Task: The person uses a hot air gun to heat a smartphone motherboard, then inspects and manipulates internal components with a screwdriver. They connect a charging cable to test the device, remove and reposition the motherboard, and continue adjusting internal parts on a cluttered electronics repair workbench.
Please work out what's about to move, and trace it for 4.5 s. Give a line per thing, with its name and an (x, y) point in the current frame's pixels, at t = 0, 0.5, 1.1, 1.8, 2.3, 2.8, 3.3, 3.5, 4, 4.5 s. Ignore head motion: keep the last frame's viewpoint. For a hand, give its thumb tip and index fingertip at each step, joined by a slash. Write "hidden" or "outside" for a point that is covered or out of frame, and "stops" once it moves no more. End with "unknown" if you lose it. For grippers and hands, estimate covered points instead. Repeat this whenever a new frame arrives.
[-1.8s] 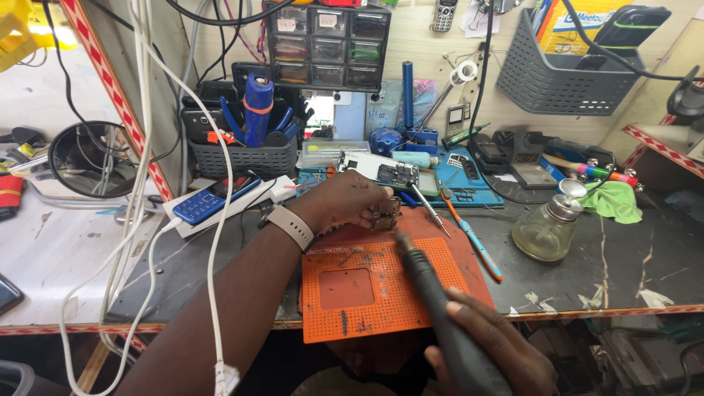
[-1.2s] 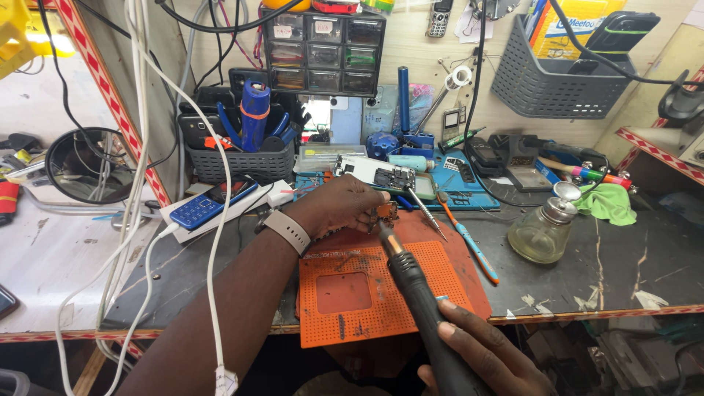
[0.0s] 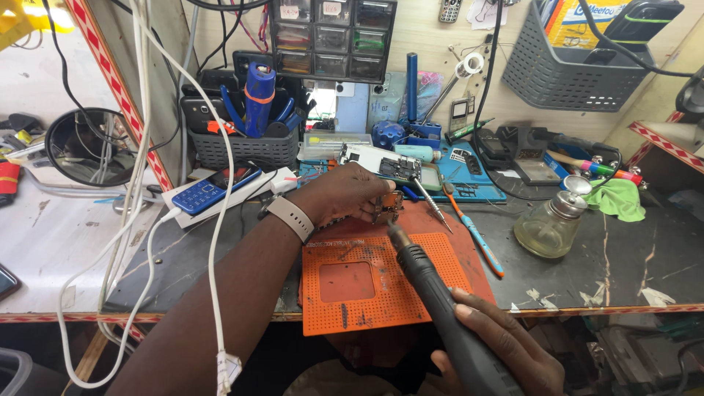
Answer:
black hot air gun: (444, 311) (448, 305) (458, 291) (445, 300) (440, 294) (448, 302) (457, 294) (444, 299) (444, 301) (454, 302)
left hand: (391, 184)/(388, 201) (390, 178)/(387, 200) (376, 142)/(390, 194) (337, 116)/(392, 172) stops
right hand: (437, 349)/(461, 302) (440, 338)/(465, 293) (447, 327)/(476, 280) (431, 333)/(459, 285) (424, 326)/(454, 279) (438, 338)/(464, 288) (439, 325)/(473, 283) (437, 336)/(463, 291) (440, 336)/(465, 290) (448, 330)/(473, 287)

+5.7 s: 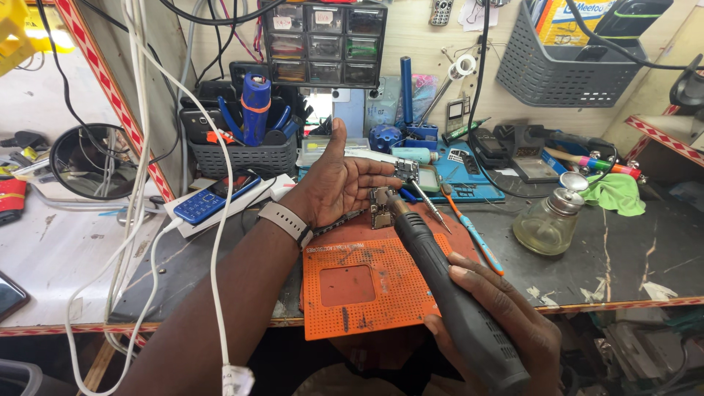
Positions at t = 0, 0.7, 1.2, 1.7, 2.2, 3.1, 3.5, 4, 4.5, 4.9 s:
black hot air gun: (453, 295) (444, 309) (456, 309) (456, 298) (642, 283) outside outside outside stops
smartphone motherboard: (382, 207) (381, 207) (381, 206) (382, 208) (375, 209) (377, 209) (373, 210) (379, 200) (376, 177) (403, 164)
opened black smartphone chassis: (334, 223) (334, 223) (334, 223) (334, 223) (334, 223) (334, 223) (334, 223) (334, 223) (334, 223) (333, 209)
left hand: (331, 121)/(393, 172) (332, 121)/(392, 170) (332, 121)/(393, 169) (332, 122)/(393, 171) (345, 130)/(386, 174) (349, 132)/(384, 178) (349, 134)/(380, 179) (378, 183)/(384, 168) (366, 153)/(373, 147) (357, 218)/(344, 177)
right hand: (432, 321)/(458, 268) (435, 334)/(453, 279) (450, 329)/(470, 276) (439, 324)/(462, 268) (498, 347)/(515, 288) outside (652, 146)/outside (607, 227)/(638, 191) (385, 188)/(382, 187) (414, 169)/(406, 165)

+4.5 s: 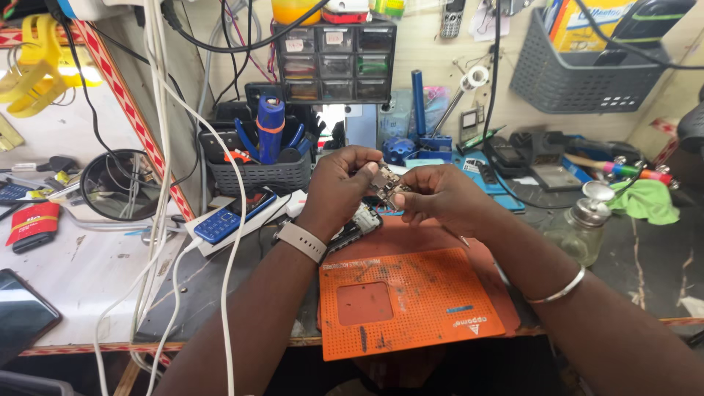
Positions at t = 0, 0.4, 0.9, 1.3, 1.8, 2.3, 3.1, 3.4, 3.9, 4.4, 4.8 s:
smartphone motherboard: (386, 186) (413, 171) (414, 166) (429, 146) (423, 137) (412, 142) (410, 154) (412, 151) (412, 154) (409, 156) (410, 159)
opened black smartphone chassis: (352, 228) (348, 218) (357, 221) (367, 181) (406, 178) (405, 177) (409, 181) (408, 179) (410, 181) (406, 187) (407, 189)
left hand: (375, 163)/(382, 156) (369, 226)/(355, 186) (358, 244)/(344, 208) (380, 190)/(346, 145) (430, 184)/(382, 120) (432, 192)/(393, 122) (434, 195)/(395, 122) (434, 193)/(398, 123) (421, 177)/(398, 125) (387, 150)/(396, 131) (393, 147)/(394, 133)
right hand: (394, 197)/(392, 196) (424, 176)/(416, 172) (430, 175)/(424, 171) (448, 158)/(439, 151) (445, 147)/(447, 132) (437, 146)/(439, 133) (432, 155)/(432, 145) (436, 150)/(438, 146) (435, 153)/(439, 148) (441, 154)/(432, 148) (440, 153)/(429, 162)

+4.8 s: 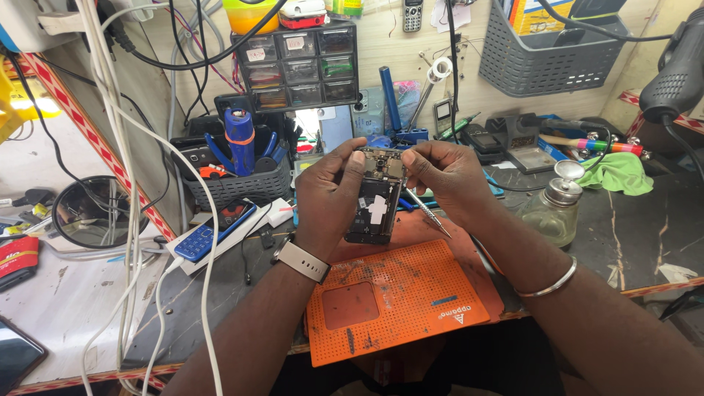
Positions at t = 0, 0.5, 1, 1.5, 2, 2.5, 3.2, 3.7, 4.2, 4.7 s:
smartphone motherboard: (382, 165) (381, 166) (378, 163) (370, 154) (385, 156) stops
opened black smartphone chassis: (375, 198) (375, 198) (373, 197) (376, 189) (387, 187) stops
left hand: (363, 155)/(364, 140) (357, 161)/(364, 140) (360, 163)/(362, 140) (355, 162)/(357, 156) (376, 186)/(371, 160) (379, 189)/(374, 162) (373, 181)/(375, 167) (373, 175)/(372, 172) stops
right hand: (410, 156)/(402, 166) (407, 160)/(399, 168) (402, 168)/(394, 170) (388, 186)/(383, 177) (401, 181)/(393, 170) (406, 173)/(394, 169) (404, 175)/(392, 169) (399, 182)/(390, 173) stops

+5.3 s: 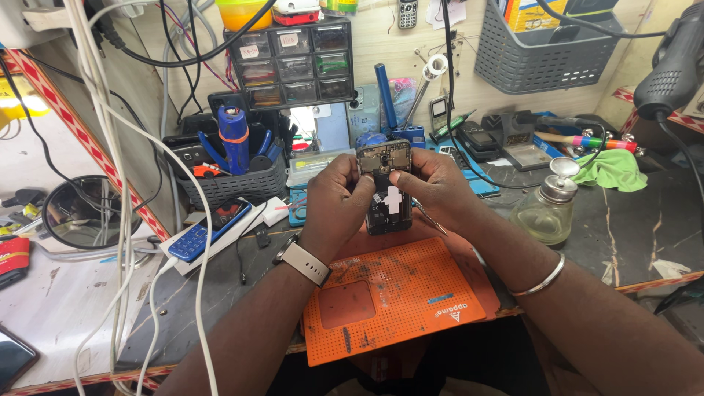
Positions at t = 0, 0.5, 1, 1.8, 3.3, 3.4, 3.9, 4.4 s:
right hand: (394, 177)/(386, 170) (395, 177)/(383, 168) (396, 175)/(384, 169) (396, 178)/(382, 170) (402, 165)/(396, 158) (403, 166)/(397, 161) (408, 164)/(402, 165) (414, 161)/(402, 158)

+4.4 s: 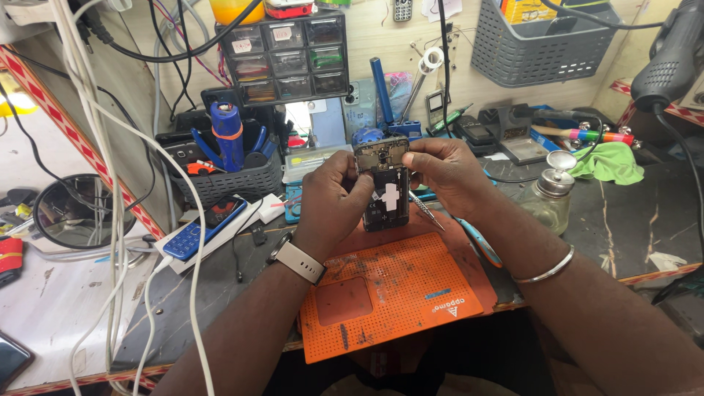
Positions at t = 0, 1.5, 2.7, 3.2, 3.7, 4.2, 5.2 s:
left hand: (366, 177)/(360, 179) (370, 176)/(367, 167) (151, 234)/(130, 253) (147, 236)/(107, 242) (210, 250)/(186, 242) (387, 158)/(360, 126) (378, 166)/(379, 161)

